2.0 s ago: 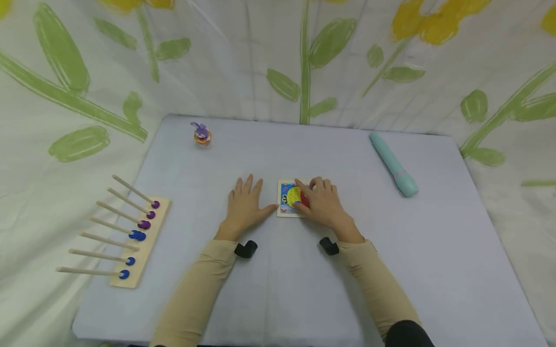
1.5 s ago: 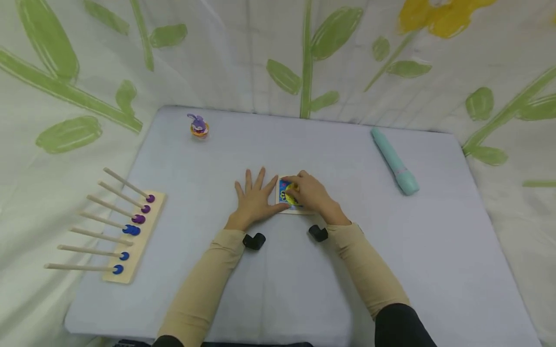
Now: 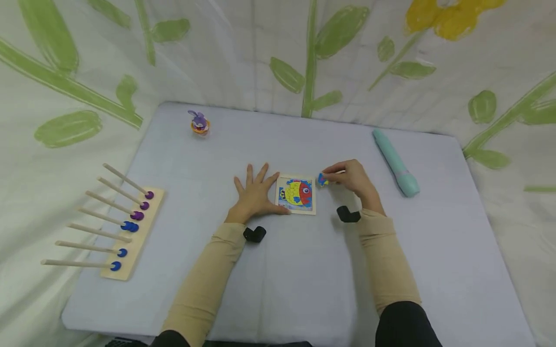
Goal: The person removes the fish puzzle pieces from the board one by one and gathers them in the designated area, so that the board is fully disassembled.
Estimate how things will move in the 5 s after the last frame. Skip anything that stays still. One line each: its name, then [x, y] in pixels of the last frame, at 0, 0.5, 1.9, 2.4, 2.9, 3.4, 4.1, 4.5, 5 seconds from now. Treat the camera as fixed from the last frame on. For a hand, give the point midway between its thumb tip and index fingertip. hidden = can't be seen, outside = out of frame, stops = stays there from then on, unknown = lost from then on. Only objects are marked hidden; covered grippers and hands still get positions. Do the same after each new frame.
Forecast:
yellow, blue and red edge puzzle piece: [296, 185] [296, 185] [293, 184] [347, 181] [347, 189] stops
right hand: [317, 175] [313, 179] [292, 179] [343, 176] unknown

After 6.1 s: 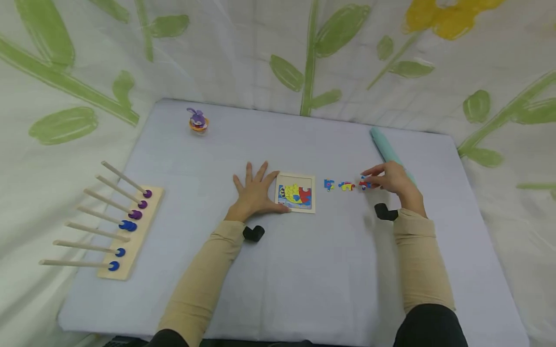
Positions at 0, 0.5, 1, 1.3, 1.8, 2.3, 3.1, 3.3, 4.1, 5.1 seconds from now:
blue and yellow fish-tail puzzle piece: [285, 192] [285, 192] [285, 192] [283, 190] [284, 190] [284, 192] [284, 191] [284, 191] [330, 203] hidden

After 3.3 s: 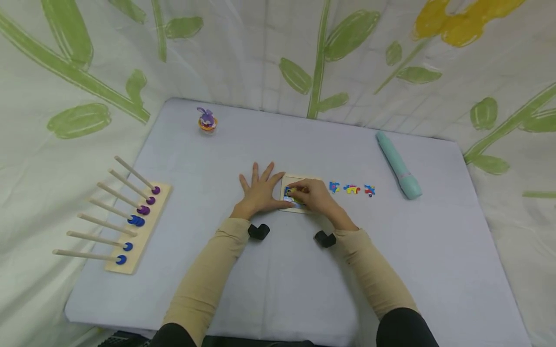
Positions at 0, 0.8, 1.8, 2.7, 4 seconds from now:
blue and yellow fish-tail puzzle piece: [289, 192] [335, 205] hidden hidden [335, 207]
yellow fish-body puzzle piece: [301, 194] [301, 194] [299, 193] [300, 192] [354, 209]
right hand: [286, 190] [333, 201] [296, 193] [296, 193] [343, 198]

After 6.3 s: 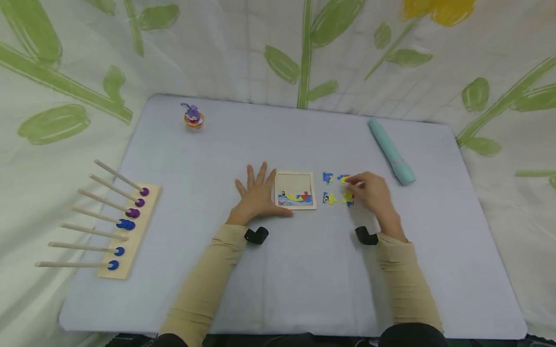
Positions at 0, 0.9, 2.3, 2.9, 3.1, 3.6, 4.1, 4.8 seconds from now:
light blue corner puzzle piece: [284, 199] [282, 199] [327, 218] stops
blue and yellow fish-belly puzzle piece: [295, 200] hidden [293, 200] [292, 200] [292, 201] [340, 201] [350, 219] hidden

